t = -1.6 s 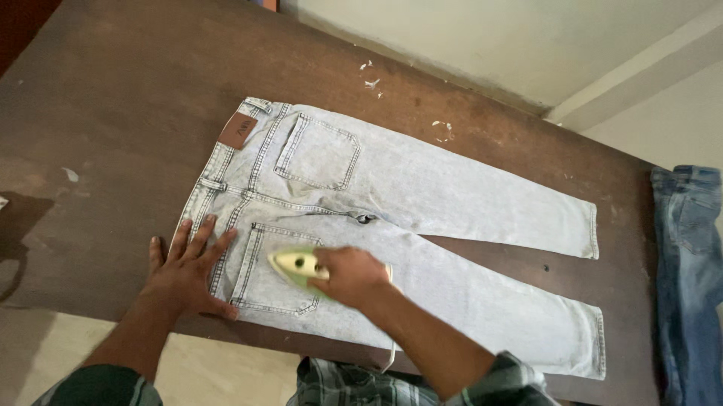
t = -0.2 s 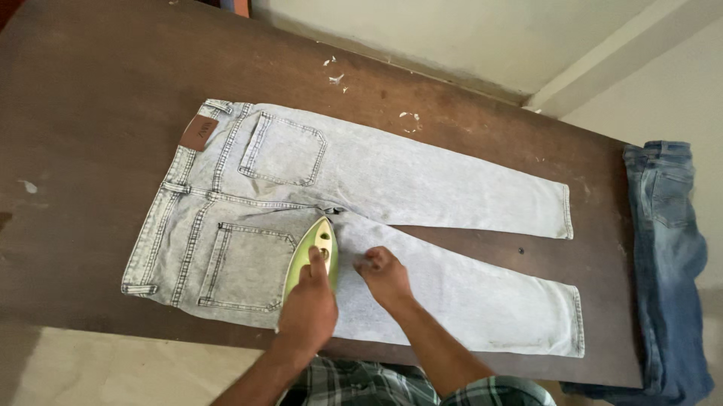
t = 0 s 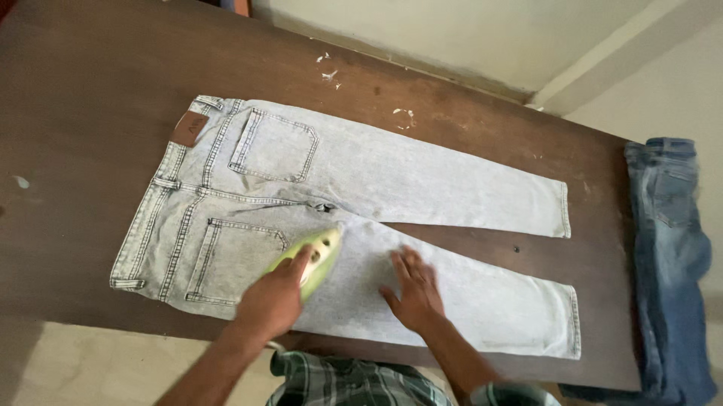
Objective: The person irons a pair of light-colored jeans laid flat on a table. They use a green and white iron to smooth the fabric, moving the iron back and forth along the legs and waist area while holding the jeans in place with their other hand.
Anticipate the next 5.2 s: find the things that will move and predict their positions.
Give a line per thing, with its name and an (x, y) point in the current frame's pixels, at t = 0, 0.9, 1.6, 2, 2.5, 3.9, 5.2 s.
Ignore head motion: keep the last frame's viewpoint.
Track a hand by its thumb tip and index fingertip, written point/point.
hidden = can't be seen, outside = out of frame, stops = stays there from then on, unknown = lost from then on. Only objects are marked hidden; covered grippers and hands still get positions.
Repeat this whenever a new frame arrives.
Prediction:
green and white iron: (300, 274) (378, 279) (331, 251) (393, 274) (476, 287) (515, 309) (534, 308)
left hand: (292, 294)/(305, 247) (398, 302)/(393, 272) (341, 270)/(336, 242) (408, 293)/(399, 266) (494, 306)/(479, 282) (527, 307)/(493, 284) (530, 334)/(500, 302)
right hand: (383, 291)/(397, 256) (465, 336)/(496, 280) (500, 331)/(529, 283) (508, 330)/(534, 282) (525, 332)/(547, 279) (547, 343)/(552, 287) (541, 302)/(535, 281)

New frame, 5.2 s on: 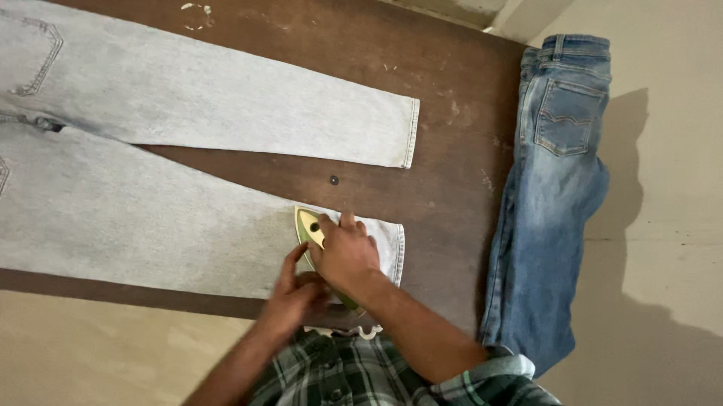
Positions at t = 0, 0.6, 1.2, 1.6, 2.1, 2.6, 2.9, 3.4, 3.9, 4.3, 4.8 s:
green and white iron: (327, 255) (335, 257) (265, 222) (290, 237) (327, 251) (275, 234) (269, 236) (291, 242) (230, 226) (185, 211) (170, 211)
left hand: (319, 283)/(308, 247) (229, 288)/(187, 218) (228, 292)/(166, 214) (229, 291)/(170, 217) (229, 289)/(168, 216) (209, 268)/(171, 216) (128, 219)/(91, 189) (121, 202)/(61, 178) (109, 203)/(65, 179) (82, 207)/(56, 181) (87, 213)/(47, 187)
right hand: (311, 247)/(325, 223) (318, 276)/(308, 244) (244, 233)/(237, 208) (271, 256)/(263, 222) (307, 267)/(300, 235) (249, 252)/(244, 225) (248, 254)/(242, 224) (286, 265)/(280, 230) (211, 242)/(213, 215) (158, 222)/(162, 193) (147, 217)/(150, 183)

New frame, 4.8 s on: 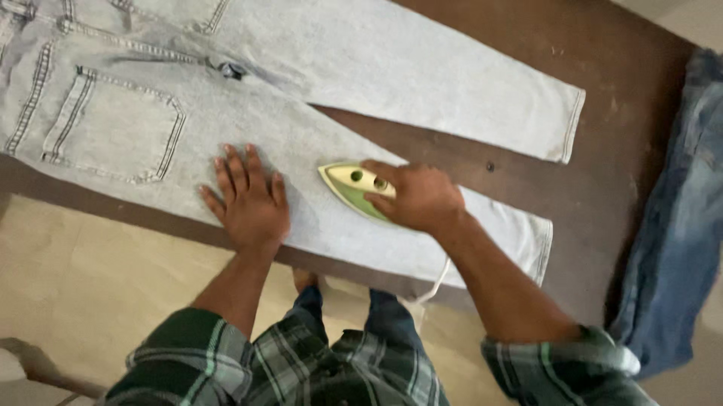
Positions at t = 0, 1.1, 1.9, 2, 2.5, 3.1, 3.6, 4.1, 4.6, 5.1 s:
green and white iron: (384, 194) (331, 168) (364, 195) (350, 188) (310, 183) (305, 194) (351, 210) (343, 168) (295, 187) (269, 197)
left hand: (279, 179)/(247, 148) (241, 228)/(199, 143) (243, 225)/(199, 145) (244, 223)/(199, 143) (238, 216)/(199, 137) (241, 217)/(201, 140) (245, 218)/(200, 147) (246, 220)/(204, 148) (249, 226)/(209, 154) (205, 212)/(182, 153)
right hand: (366, 197)/(363, 162) (304, 178)/(301, 147) (342, 211)/(341, 179) (321, 202)/(323, 170) (284, 196)/(276, 162) (277, 205)/(274, 169) (337, 203)/(359, 172) (338, 151)/(371, 133) (267, 189)/(281, 152) (245, 206)/(254, 169)

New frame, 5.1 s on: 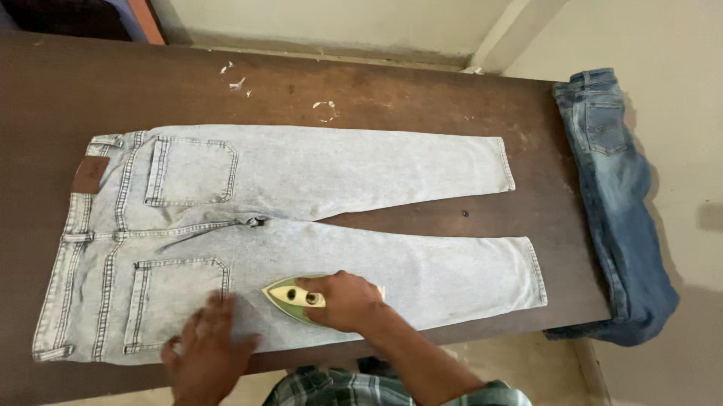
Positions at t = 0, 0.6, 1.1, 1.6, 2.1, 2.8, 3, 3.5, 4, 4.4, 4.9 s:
green and white iron: (321, 299) (247, 281) (247, 278) (239, 286) (176, 275) (244, 292) (208, 296) (199, 273) (271, 270) (263, 266) (338, 257)
left hand: (258, 340)/(223, 298) (231, 331)/(182, 286) (252, 284)/(235, 270) (248, 271)/(215, 259) (183, 261)/(167, 240) (256, 309)/(262, 282) (225, 315)/(235, 290) (216, 285)/(222, 262) (291, 285)/(294, 262) (288, 278)/(288, 253) (363, 270)/(355, 249)
right hand: (308, 314)/(299, 283) (217, 295)/(220, 265) (243, 267)/(246, 255) (346, 291)/(364, 256) (355, 331)/(380, 257) (356, 339)/(379, 256) (358, 338)/(379, 257) (356, 338)/(379, 257) (359, 339)/(378, 257) (363, 337)/(382, 256) (401, 317)/(415, 253)

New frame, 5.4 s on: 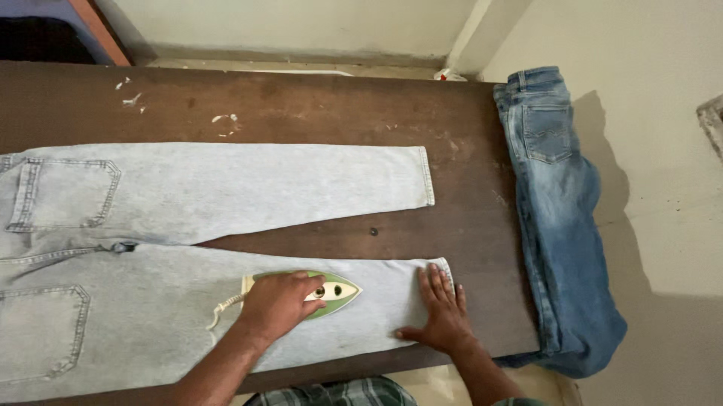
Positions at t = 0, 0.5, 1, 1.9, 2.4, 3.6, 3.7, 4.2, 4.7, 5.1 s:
green and white iron: (303, 293) (339, 298) (252, 298) (293, 295) (377, 282) (401, 299) (401, 302) (404, 290) (418, 311) (367, 292)
left hand: (324, 307)/(320, 283) (359, 310)/(358, 286) (270, 311)/(270, 288) (310, 313)/(312, 292) (402, 298)/(395, 282) (418, 299)/(417, 291) (417, 300)/(415, 281) (358, 300)/(356, 283) (269, 356)/(219, 299) (272, 360)/(223, 299)
right hand: (395, 336)/(424, 267) (397, 336)/(426, 267) (401, 337)/(426, 268) (408, 340)/(433, 270) (417, 344)/(444, 268) (448, 289)/(447, 266) (443, 281)/(446, 271) (409, 278)/(421, 250) (407, 331)/(386, 309) (352, 311)/(336, 288)

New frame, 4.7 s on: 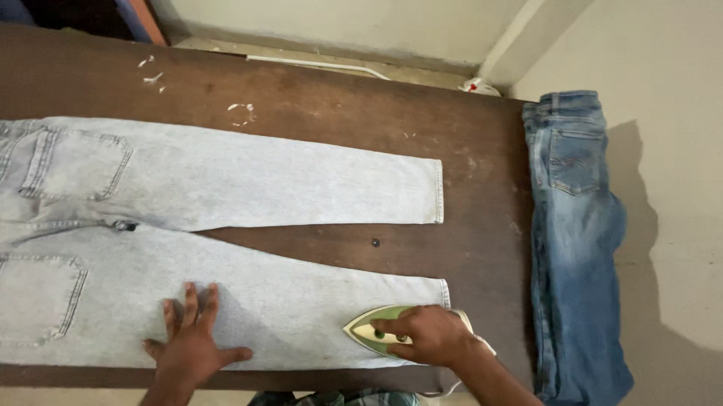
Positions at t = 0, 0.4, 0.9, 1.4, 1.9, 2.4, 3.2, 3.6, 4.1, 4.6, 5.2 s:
green and white iron: (407, 332) (357, 304) (267, 318) (193, 328) (112, 316) (95, 332) (14, 322) (12, 312) (74, 319) (35, 268) (33, 202)
left hand: (252, 352)/(211, 287) (253, 357)/(214, 288) (149, 332)/(102, 279) (76, 323)/(38, 272) (33, 343)/(32, 281) outside outside outside outside (21, 305)/outside (34, 254)/outside
right hand: (392, 350)/(374, 324) (339, 321)/(327, 294) (243, 337)/(238, 307) (170, 340)/(172, 307) (77, 329)/(86, 295) (66, 348)/(72, 314) outside outside (42, 332)/(55, 298) (18, 254)/(43, 222) outside/(5, 169)

